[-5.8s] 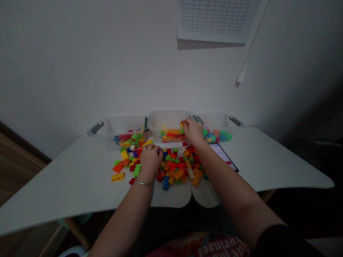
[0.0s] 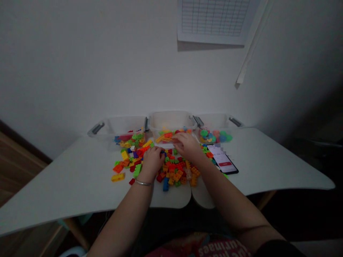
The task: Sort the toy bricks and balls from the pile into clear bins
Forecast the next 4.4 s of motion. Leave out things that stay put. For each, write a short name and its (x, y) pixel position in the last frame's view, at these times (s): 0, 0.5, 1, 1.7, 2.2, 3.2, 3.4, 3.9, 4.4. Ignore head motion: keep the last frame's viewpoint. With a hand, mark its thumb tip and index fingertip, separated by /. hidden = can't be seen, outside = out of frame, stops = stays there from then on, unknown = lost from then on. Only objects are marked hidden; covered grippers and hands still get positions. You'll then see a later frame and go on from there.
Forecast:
small green brick: (175, 152) (175, 152) (176, 153) (175, 153) (176, 149) (182, 124) hidden hidden hidden
right hand: (175, 144)/(171, 139) (176, 156)/(174, 150) (174, 155)/(174, 150) (173, 153)/(174, 151) (176, 150)/(174, 145) (184, 128)/(177, 127) (181, 130)/(178, 128) (179, 137)/(178, 128) (177, 150)/(174, 147)

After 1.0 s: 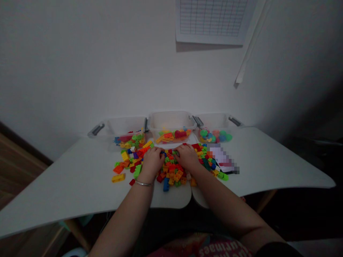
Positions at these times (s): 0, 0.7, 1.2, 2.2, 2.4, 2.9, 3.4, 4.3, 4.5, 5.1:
small green brick: (176, 153) (175, 153) (176, 149) (181, 124) hidden hidden hidden hidden hidden hidden
right hand: (174, 155)/(174, 150) (173, 153)/(174, 151) (175, 150)/(174, 146) (183, 128)/(177, 127) (180, 130)/(178, 128) (178, 137)/(178, 128) (177, 150)/(174, 148) (174, 156)/(174, 152) (175, 155)/(175, 152) (174, 153)/(176, 153)

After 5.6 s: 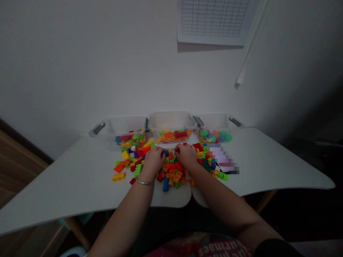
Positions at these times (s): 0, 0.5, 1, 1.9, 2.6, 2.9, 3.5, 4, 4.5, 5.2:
small red brick: (177, 150) (179, 139) (184, 122) hidden hidden hidden hidden hidden hidden hidden
right hand: (176, 152)/(176, 150) (179, 142)/(177, 136) (185, 125)/(181, 121) (180, 133)/(179, 128) (179, 138)/(177, 128) (176, 152)/(173, 146) (174, 156)/(172, 153) (174, 156)/(170, 153) (175, 153)/(172, 150) (175, 153)/(175, 151)

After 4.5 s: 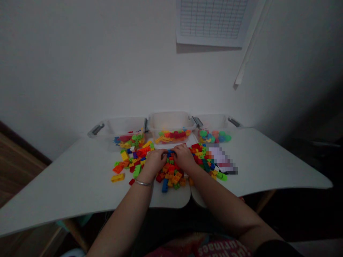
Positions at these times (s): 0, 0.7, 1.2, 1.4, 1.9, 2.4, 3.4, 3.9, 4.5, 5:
light blue brick: (169, 153) (170, 152) (170, 153) (171, 152) (176, 134) (179, 124) (180, 132) stops
right hand: (174, 154)/(171, 151) (174, 154)/(174, 152) (173, 155)/(172, 153) (173, 153)/(172, 153) (178, 136)/(174, 137) (177, 129)/(174, 126) (176, 134)/(173, 128) (179, 156)/(180, 153) (179, 155)/(176, 154) (181, 153)/(176, 152)

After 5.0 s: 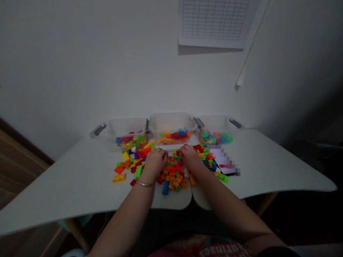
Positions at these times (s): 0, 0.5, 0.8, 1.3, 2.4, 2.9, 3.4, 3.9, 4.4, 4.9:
small yellow brick: (177, 152) (174, 150) (171, 150) (176, 133) hidden hidden hidden hidden hidden hidden
left hand: (166, 155)/(167, 155) (169, 152)/(170, 146) (170, 153)/(171, 147) (164, 153)/(166, 151) (167, 156)/(169, 157) (166, 155)/(168, 156) (162, 155)/(162, 153) (163, 155)/(163, 156) (165, 156)/(166, 156) (165, 156)/(167, 154)
right hand: (183, 154)/(178, 153) (176, 152)/(175, 145) (172, 151)/(174, 147) (179, 135)/(174, 132) (176, 136)/(173, 129) (174, 155)/(172, 149) (174, 157)/(173, 154) (175, 158)/(170, 155) (174, 155)/(169, 152) (172, 156)/(170, 151)

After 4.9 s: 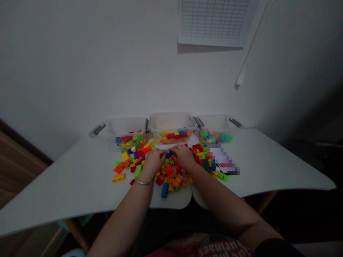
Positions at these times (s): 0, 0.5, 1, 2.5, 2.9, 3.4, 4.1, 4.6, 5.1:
dark blue brick: (169, 154) (171, 152) (173, 140) (181, 126) stops
left hand: (165, 155)/(167, 154) (166, 153)/(169, 151) (162, 151)/(165, 150) (162, 152)/(154, 143) (163, 153)/(157, 143) (166, 152)/(163, 142) (159, 152)/(153, 143) (162, 153)/(157, 146) (160, 155)/(157, 147)
right hand: (172, 155)/(170, 150) (173, 154)/(171, 151) (177, 143)/(173, 143) (184, 141)/(182, 133) (178, 150)/(174, 147) (173, 155)/(171, 151) stops

